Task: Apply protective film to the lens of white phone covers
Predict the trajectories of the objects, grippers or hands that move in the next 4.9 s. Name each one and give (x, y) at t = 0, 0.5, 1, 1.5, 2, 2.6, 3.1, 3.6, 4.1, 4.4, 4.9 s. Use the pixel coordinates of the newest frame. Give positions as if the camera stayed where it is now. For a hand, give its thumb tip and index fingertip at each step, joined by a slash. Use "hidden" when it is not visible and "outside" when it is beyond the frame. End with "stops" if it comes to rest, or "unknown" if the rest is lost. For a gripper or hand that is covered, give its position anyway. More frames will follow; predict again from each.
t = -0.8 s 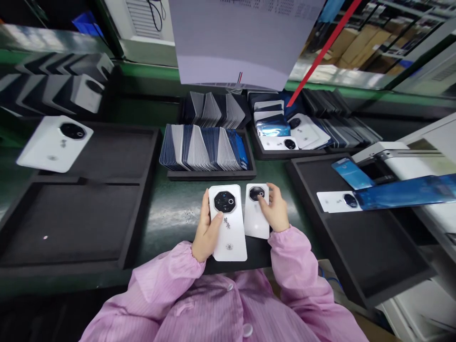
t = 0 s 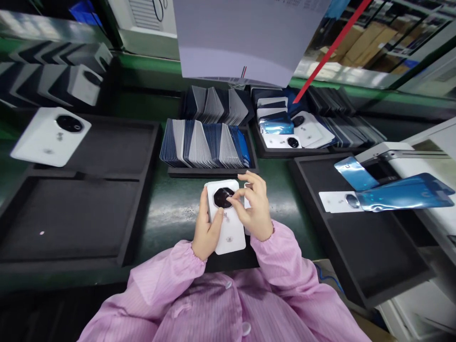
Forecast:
white phone cover: (226, 217) (225, 212) (224, 211) (225, 211) (267, 196) (255, 205) (255, 205) (255, 205) (255, 205) (255, 205) hidden
white phone cover: hidden hidden hidden hidden (227, 217) (228, 217) (227, 217) (224, 214) (225, 214) (225, 213) (255, 202)
right hand: (231, 198)/(234, 201) (228, 219)/(228, 216) (228, 220)/(231, 210) (229, 208)/(234, 189) (274, 186)/(288, 171) (238, 197)/(241, 191) (231, 211)/(232, 217) (228, 221)/(227, 219) (228, 221)/(226, 218) (232, 211)/(234, 197) (263, 191)/(279, 175)

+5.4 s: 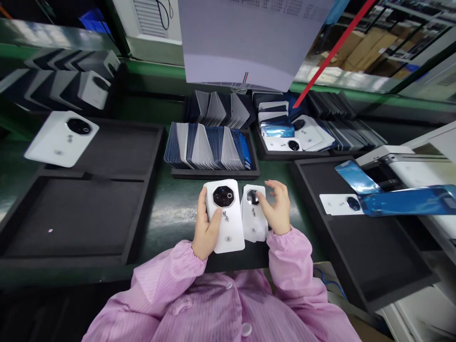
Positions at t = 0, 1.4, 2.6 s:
white phone cover: (254, 213) (256, 201) (256, 201)
right hand: (257, 195)/(262, 186) (230, 222)/(228, 223) (229, 219)/(224, 220)

